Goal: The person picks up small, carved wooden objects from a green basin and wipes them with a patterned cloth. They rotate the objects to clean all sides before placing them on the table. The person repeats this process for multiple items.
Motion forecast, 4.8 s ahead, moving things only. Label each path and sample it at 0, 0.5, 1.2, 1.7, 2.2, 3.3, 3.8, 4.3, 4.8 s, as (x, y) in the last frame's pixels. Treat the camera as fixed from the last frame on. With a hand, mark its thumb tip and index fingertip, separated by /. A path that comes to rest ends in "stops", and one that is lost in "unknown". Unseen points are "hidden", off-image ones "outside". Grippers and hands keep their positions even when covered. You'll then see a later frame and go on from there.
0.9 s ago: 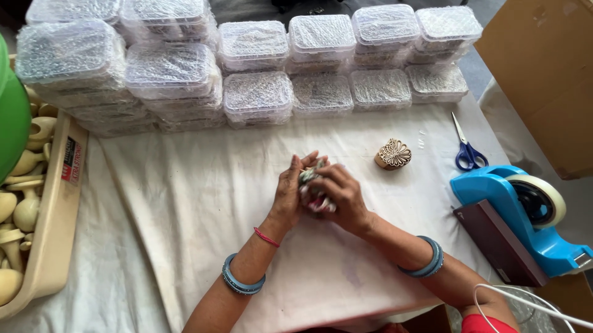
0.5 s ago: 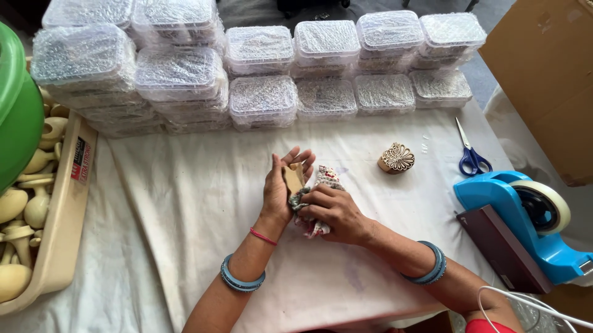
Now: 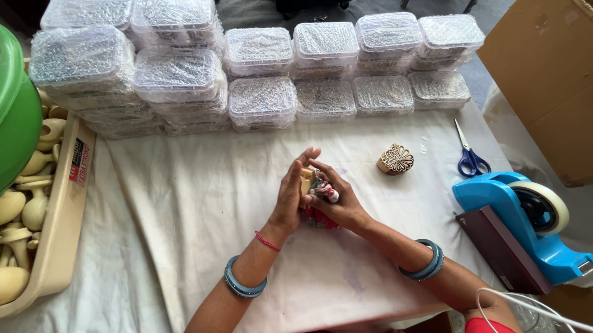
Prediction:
carved wooden printing block: (307, 182) (313, 187) (303, 177) (308, 182) (306, 199) (314, 176) (315, 174) (318, 176) (309, 177)
left hand: (292, 162)/(312, 149) (301, 164)/(324, 172) (286, 161)/(308, 165) (305, 165)/(320, 177) (304, 172)/(323, 180) (298, 164)/(324, 167) (300, 164)/(325, 169) (301, 165)/(326, 173) (292, 161)/(317, 161)
right hand: (305, 199)/(309, 162) (330, 173)/(331, 166) (304, 226)/(300, 205) (324, 196)/(319, 181) (313, 199)/(320, 159) (307, 209)/(311, 193) (313, 199)/(318, 186) (315, 200)/(320, 188) (313, 205)/(317, 191)

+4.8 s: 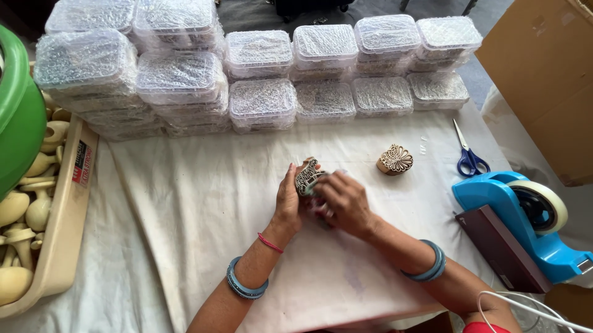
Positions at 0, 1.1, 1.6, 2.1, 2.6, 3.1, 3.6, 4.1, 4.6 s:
carved wooden printing block: (307, 177) (319, 182) (307, 179) (301, 168) (300, 170) (307, 172) (309, 174) (311, 175) (312, 177)
red and green patterned cloth: (321, 196) (336, 199) (337, 188) (315, 185) (317, 181) (324, 181) (325, 184) (338, 199) (329, 189)
left hand: (290, 161)/(315, 160) (309, 171)/(320, 161) (294, 164)/(314, 166) (294, 164)/(308, 160) (290, 163)/(304, 160) (295, 165)/(315, 161) (311, 169)/(326, 176) (332, 186)/(331, 186) (300, 165)/(317, 167)
right hand: (311, 205)/(315, 191) (317, 188)/(318, 178) (322, 180)/(335, 176) (314, 203)/(305, 178) (313, 196)/(308, 167) (320, 194)/(313, 172) (325, 193)/(316, 169) (329, 176)/(331, 171) (327, 181)/(322, 162)

